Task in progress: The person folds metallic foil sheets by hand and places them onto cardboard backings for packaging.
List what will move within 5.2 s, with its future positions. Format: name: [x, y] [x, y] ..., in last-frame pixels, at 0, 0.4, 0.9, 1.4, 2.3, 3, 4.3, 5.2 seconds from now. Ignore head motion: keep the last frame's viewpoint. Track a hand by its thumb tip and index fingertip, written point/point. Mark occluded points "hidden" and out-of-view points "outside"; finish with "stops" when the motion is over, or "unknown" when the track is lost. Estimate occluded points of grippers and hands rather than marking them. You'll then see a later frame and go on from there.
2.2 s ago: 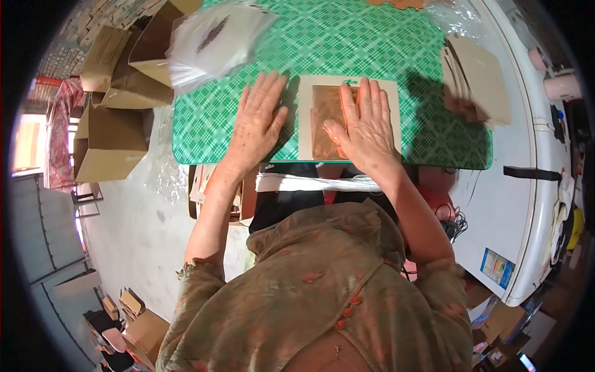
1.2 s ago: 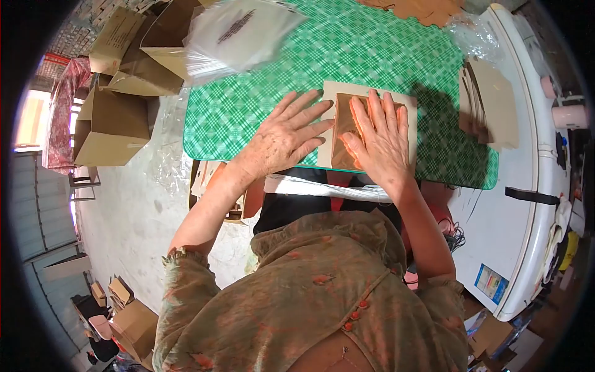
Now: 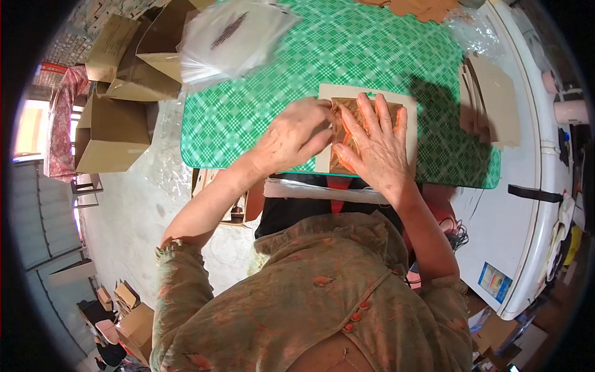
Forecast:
left hand: [328, 135]/[334, 117] [340, 113]/[342, 97] [340, 99]/[339, 90] [381, 102]/[368, 67] [393, 139]/[396, 103] [389, 136]/[394, 103] [394, 126]/[398, 103] [392, 128]/[397, 106]
right hand: [337, 147]/[344, 109] [335, 148]/[348, 106] [335, 146]/[350, 107] [340, 146]/[351, 104] [411, 153]/[412, 125] [407, 158]/[405, 127] [411, 156]/[407, 127] [404, 149]/[398, 125]

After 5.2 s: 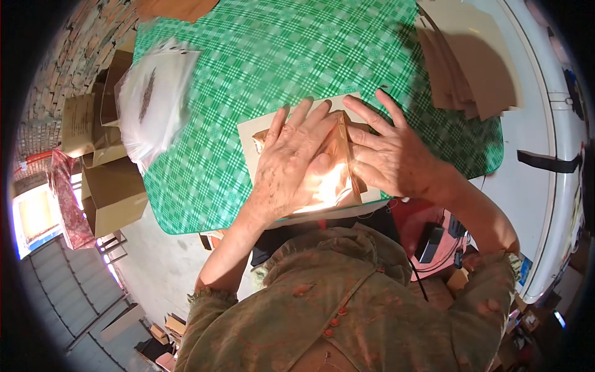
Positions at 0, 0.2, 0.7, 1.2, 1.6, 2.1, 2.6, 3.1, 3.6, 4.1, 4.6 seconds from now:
left hand: [327, 155]/[331, 117] [327, 150]/[332, 116] [330, 148]/[332, 119] [331, 155]/[333, 116] [336, 157]/[339, 117] [339, 159]/[340, 116] [336, 158]/[342, 117] [337, 157]/[342, 117] [337, 159]/[341, 117] [333, 164]/[334, 118] [332, 162]/[332, 120]
right hand: [355, 168]/[340, 141] [356, 167]/[342, 142] [363, 175]/[346, 150] [368, 174]/[354, 139] [369, 167]/[354, 139] [370, 170]/[358, 145] [368, 209]/[363, 194] [355, 187]/[362, 190] [356, 189]/[354, 173] [293, 167]/[318, 109] [324, 207]/[342, 156]

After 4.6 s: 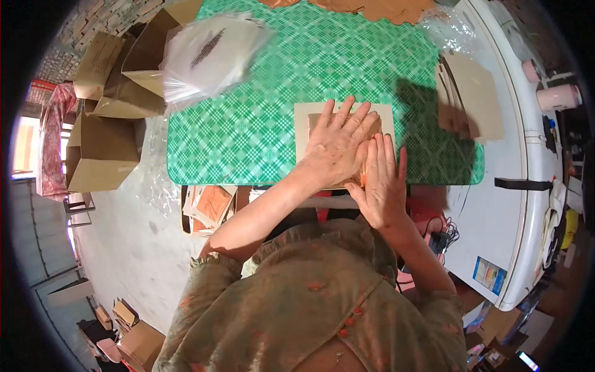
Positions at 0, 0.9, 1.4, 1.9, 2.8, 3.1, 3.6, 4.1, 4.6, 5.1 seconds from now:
folded copper foil sheet: [345, 150] [347, 162] [351, 172] [355, 173] [397, 172] [393, 172] [400, 162] [392, 185] [379, 191] [379, 200]
beige cardboard backing card: [345, 146] [346, 157] [351, 168] [353, 168] [396, 167] [393, 168] [398, 159] [392, 179] [376, 186] [376, 196]
clear plastic bag: hidden hidden hidden [210, 54] [284, 79] [303, 97] [306, 101] [311, 101] [312, 109] [306, 124]
left hand: [366, 145]/[373, 114] [365, 158]/[372, 124] [349, 138]/[343, 97] [230, 62]/[223, 60] [322, 115]/[314, 109] [338, 135]/[328, 132] [343, 162]/[339, 140] [340, 149]/[330, 145] [347, 156]/[336, 156] [339, 169]/[323, 165]
right hand: [348, 183]/[375, 141] [363, 179]/[337, 170] [363, 185]/[345, 183] [369, 188]/[356, 185] [408, 189]/[393, 182] [397, 193]/[385, 189] [414, 177]/[393, 171] [405, 194]/[392, 194] [399, 191]/[388, 195] [400, 199]/[393, 200]

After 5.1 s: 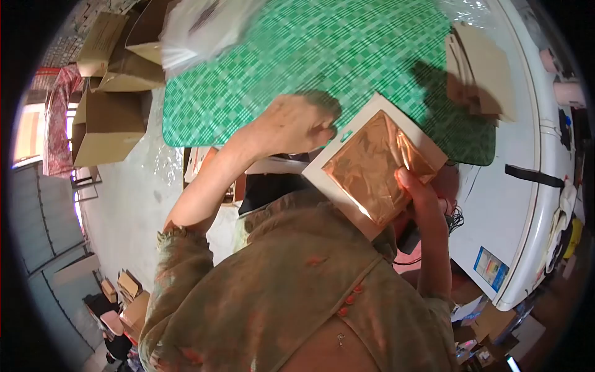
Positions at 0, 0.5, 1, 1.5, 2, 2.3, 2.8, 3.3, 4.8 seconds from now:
folded copper foil sheet: [377, 168] [369, 167] [354, 156] [355, 149] [350, 138] [339, 143] [313, 99] [315, 94] [320, 121]
beige cardboard backing card: [375, 165] [366, 161] [353, 151] [354, 145] [349, 133] [339, 138] [313, 96] [315, 89] [317, 119]
clear plastic bag: [297, 82] [297, 91] [309, 77] [307, 78] [315, 87] [323, 111] [310, 88] [312, 85] [315, 115]
left hand: [333, 130]/[315, 125] [321, 137]/[311, 134] [320, 129]/[317, 123] [334, 118]/[337, 105] [337, 132]/[342, 120] [328, 146]/[322, 141] [305, 97]/[300, 90] [305, 97]/[305, 87] [317, 118]/[315, 108]
right hand: [400, 169]/[393, 171] [386, 169]/[382, 178] [371, 161]/[363, 173] [370, 157]/[360, 168] [363, 149]/[347, 148] [348, 155]/[332, 152] [392, 121]/[391, 129] outside [369, 118]/[375, 115]

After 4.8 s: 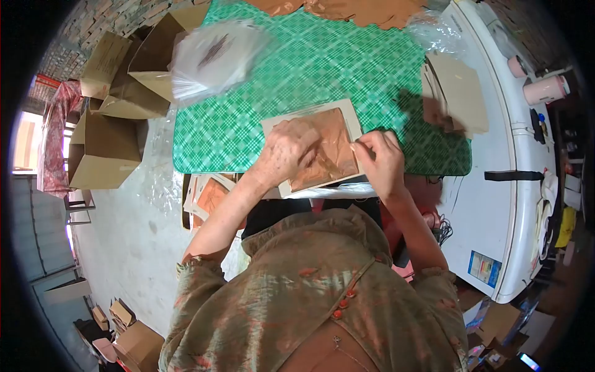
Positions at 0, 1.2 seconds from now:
folded copper foil sheet: [319, 150] [322, 207]
beige cardboard backing card: [316, 148] [322, 203]
clear plastic bag: [314, 145] [322, 203]
left hand: [316, 147]/[314, 138] [281, 230]/[286, 206]
right hand: [359, 145]/[364, 142] [369, 204]/[358, 196]

